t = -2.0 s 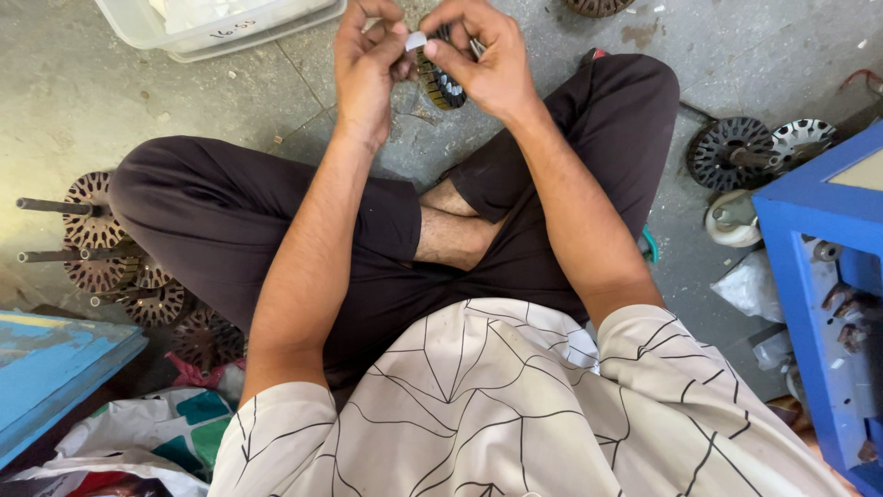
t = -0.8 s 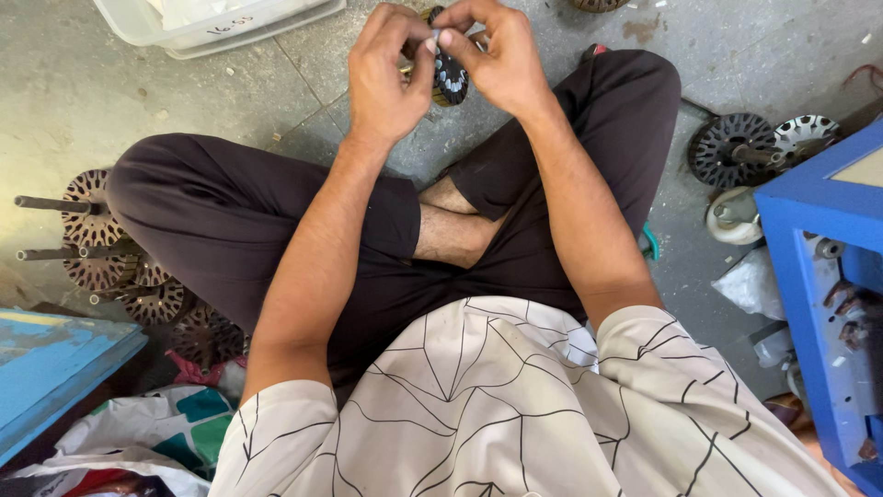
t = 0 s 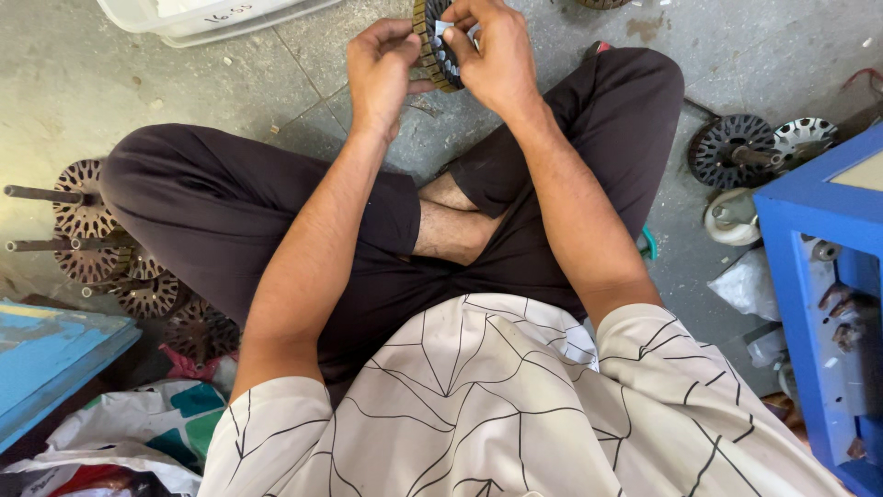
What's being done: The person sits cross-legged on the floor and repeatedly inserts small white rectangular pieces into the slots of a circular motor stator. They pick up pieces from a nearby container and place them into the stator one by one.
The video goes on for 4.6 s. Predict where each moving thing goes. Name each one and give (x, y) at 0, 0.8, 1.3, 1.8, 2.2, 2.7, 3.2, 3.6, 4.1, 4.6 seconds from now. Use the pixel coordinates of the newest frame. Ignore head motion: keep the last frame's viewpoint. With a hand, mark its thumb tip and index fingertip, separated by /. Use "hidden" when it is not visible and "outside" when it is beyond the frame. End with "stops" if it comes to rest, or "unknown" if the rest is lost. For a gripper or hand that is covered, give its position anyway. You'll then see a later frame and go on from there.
small white rectangular piece: hidden hidden hidden hidden (426, 19) (440, 14) (448, 20) (436, 39) (455, 18) (439, 32)
left hand: (414, 38)/(422, 28) (416, 43)/(415, 17) (418, 49)/(419, 27) (462, 61)/(460, 46) (417, 18)/(419, 7) (435, 21)/(433, 16) (440, 23)/(436, 26) (426, 35)/(422, 38) (437, 35)/(430, 27) (416, 37)/(422, 30)
right hand: (449, 30)/(451, 17) (450, 46)/(453, 12) (442, 41)/(446, 32) outside/(456, 16) (445, 31)/(449, 19) (444, 20)/(445, 10) (454, 15)/(461, 19) (443, 36)/(443, 24) (460, 23)/(462, 5) (447, 35)/(448, 22)

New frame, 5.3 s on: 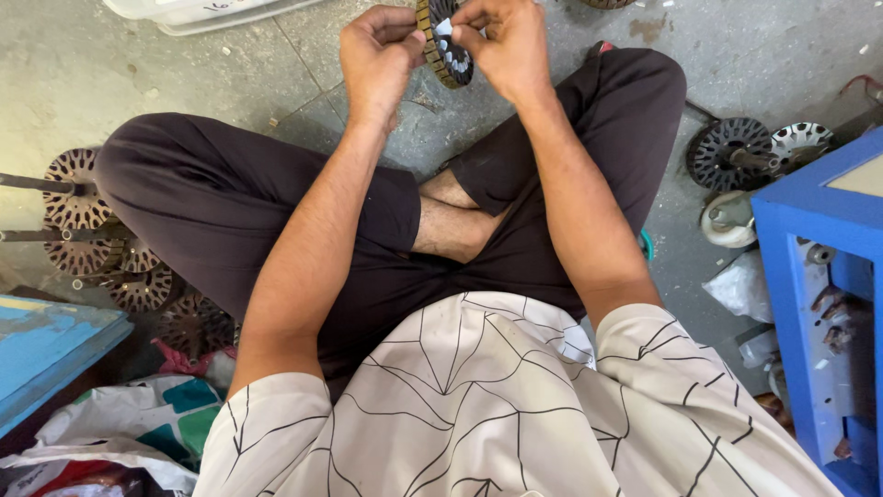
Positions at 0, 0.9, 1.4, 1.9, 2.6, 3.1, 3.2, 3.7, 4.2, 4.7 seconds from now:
small white rectangular piece: hidden hidden hidden (426, 22) (441, 27) (453, 7) (457, 9) (447, 28) stops
left hand: (417, 33)/(417, 14) (460, 51)/(461, 39) (459, 56)/(458, 45) (415, 15)/outside (434, 29)/(429, 29) (433, 36)/(432, 17) (423, 24)/outside (426, 38)/(416, 7) (424, 45)/(419, 13) (414, 38)/(418, 10)
right hand: (455, 29)/(456, 15) outside outside (443, 32)/(444, 15) (448, 22)/(458, 22) (461, 15)/(464, 0) (464, 15)/outside (453, 23)/(450, 14) (447, 38)/(452, 8) (454, 31)/(456, 23)

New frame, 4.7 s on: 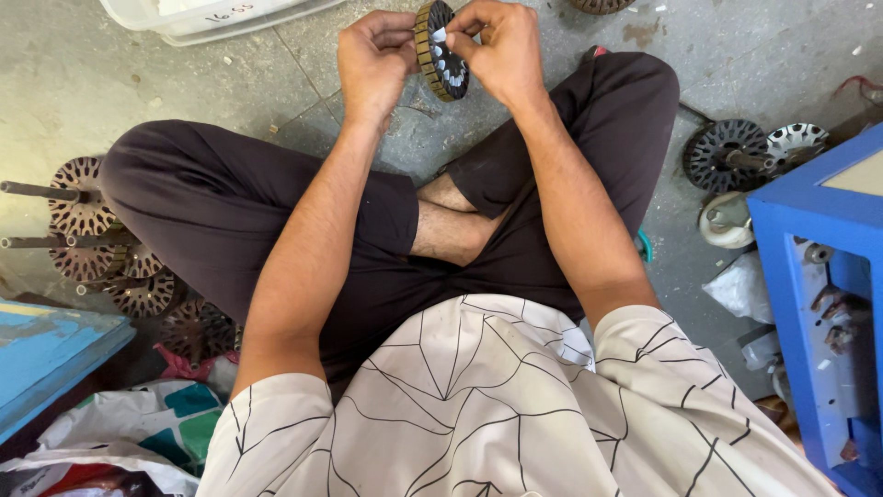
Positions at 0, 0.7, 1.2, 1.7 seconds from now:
left hand: (410, 45)/(414, 18) (456, 55)/(454, 34) (415, 8)/(417, 5) (433, 20)/(427, 12)
right hand: (449, 38)/(451, 31) outside (450, 11)/outside (450, 11)/(451, 5)

